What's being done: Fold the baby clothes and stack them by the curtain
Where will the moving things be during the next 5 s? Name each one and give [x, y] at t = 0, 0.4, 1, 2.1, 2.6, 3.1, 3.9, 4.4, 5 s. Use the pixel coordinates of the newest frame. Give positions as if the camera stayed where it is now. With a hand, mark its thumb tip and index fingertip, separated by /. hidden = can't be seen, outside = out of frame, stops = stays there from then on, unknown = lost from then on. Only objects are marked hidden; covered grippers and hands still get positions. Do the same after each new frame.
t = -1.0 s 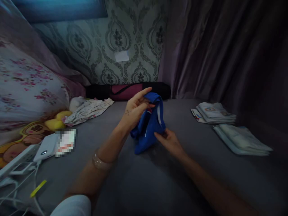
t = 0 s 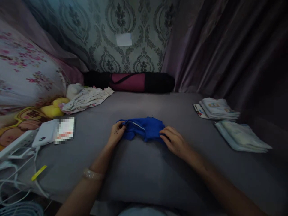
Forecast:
blue Pepsi T-shirt: [144, 129] [143, 131] [143, 130] [142, 130] [150, 128] [157, 112] [149, 95] [155, 90] [157, 101]
left hand: [127, 126]/[127, 124] [126, 127]/[126, 123] [125, 126]/[122, 123] [124, 124]/[122, 123] [128, 113]/[126, 112] [120, 72]/[120, 76] [109, 26]/[106, 27] [127, 41]/[123, 42] [126, 38]/[124, 48]
right hand: [162, 138]/[159, 137] [155, 141]/[152, 142] [155, 138]/[152, 135] [153, 131]/[152, 129] [174, 111]/[172, 112] [196, 62]/[189, 63] [186, 26]/[180, 33] [186, 35]/[181, 40] [191, 36]/[186, 47]

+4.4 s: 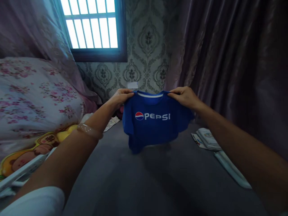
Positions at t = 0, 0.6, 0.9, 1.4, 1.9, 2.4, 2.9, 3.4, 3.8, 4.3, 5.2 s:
blue Pepsi T-shirt: [153, 122] [154, 129] [153, 130] [155, 117] [154, 119] [153, 123] [148, 151] [143, 179] [145, 171] [145, 162] [145, 159]
left hand: [137, 95]/[134, 94] [137, 95]/[135, 97] [138, 91]/[136, 90] [136, 89]/[135, 92] [135, 91]/[134, 90] [128, 89]/[126, 86] [125, 97]/[124, 95] [135, 134]/[134, 134] [137, 133]/[137, 133] [137, 129]/[137, 129] [124, 137]/[123, 139]
right hand: [168, 94]/[167, 94] [170, 96]/[170, 99] [169, 93]/[167, 93] [167, 90]/[166, 91] [170, 88]/[170, 87] [183, 88]/[182, 84] [176, 97]/[174, 100] [158, 135]/[158, 135] [157, 135]/[157, 135] [156, 131]/[155, 131] [170, 142]/[170, 142]

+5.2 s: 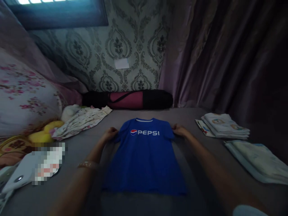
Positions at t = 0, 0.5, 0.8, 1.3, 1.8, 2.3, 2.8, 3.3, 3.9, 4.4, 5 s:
left hand: [118, 131]/[117, 133] [124, 128]/[122, 131] [122, 124]/[119, 124] [122, 123]/[120, 125] [122, 122]/[119, 122] [121, 122]/[120, 121] [118, 126]/[118, 124] [137, 156]/[140, 152] [111, 183]/[105, 172] [108, 185]/[107, 178] [100, 182]/[101, 170]
right hand: [172, 131]/[173, 131] [176, 122]/[174, 123] [174, 123]/[174, 122] [155, 124]/[156, 120] [153, 126]/[155, 121] [153, 126]/[155, 122] [153, 125]/[154, 121] [181, 131]/[179, 133] [184, 196]/[178, 182] [184, 185]/[177, 180] [192, 188]/[190, 184]

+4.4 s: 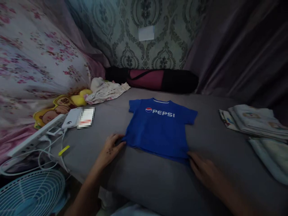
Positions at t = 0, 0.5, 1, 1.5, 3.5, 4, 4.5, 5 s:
left hand: [126, 141]/[125, 137] [121, 138]/[121, 131] [116, 143]/[120, 138] [179, 137]/[182, 142] [193, 147]/[189, 136] [194, 148]/[191, 137] [195, 148]/[191, 137] [133, 119]/[133, 119]
right hand: [190, 160]/[184, 155] [197, 164]/[196, 161] [196, 167]/[190, 163] [198, 112]/[199, 115] [194, 121]/[196, 123] [181, 112]/[184, 108] [174, 110]/[176, 106] [162, 109]/[164, 105]

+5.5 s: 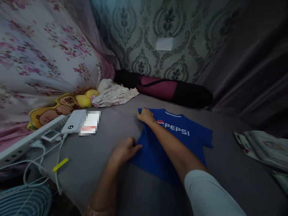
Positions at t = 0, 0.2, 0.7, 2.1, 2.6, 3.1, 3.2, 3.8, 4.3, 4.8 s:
blue Pepsi T-shirt: [169, 146] [168, 146] [173, 147] [171, 144] [171, 144] [170, 148] [171, 147] [174, 148] stops
left hand: [141, 145]/[136, 148] [142, 148]/[134, 151] [136, 149]/[130, 150] [140, 152]/[144, 152] [132, 138]/[133, 141] [140, 153]/[133, 147] [139, 154]/[132, 149] [134, 155]/[128, 152] [145, 147]/[142, 142] [155, 149]/[153, 136]
right hand: [138, 113]/[143, 112] [140, 114]/[142, 113] [150, 110]/[151, 110] [147, 112]/[151, 108] [143, 124]/[146, 117] [173, 138]/[171, 133] [191, 150]/[189, 148] [211, 192]/[217, 204] [208, 174]/[207, 171] [192, 170]/[187, 152]

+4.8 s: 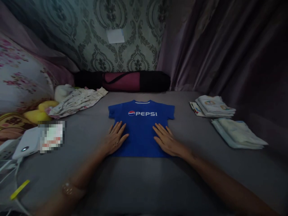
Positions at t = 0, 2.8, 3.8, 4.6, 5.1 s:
blue Pepsi T-shirt: [141, 128] [140, 129] [140, 129] [139, 130] [134, 129]
left hand: [127, 136]/[126, 125] [146, 104]/[145, 102] [157, 103]/[155, 103] [156, 102]/[155, 99] [158, 154]/[164, 151]
right hand: [155, 139]/[153, 128] [164, 155]/[156, 151] [159, 156]/[156, 152] [161, 161]/[156, 159] [163, 119]/[159, 119]

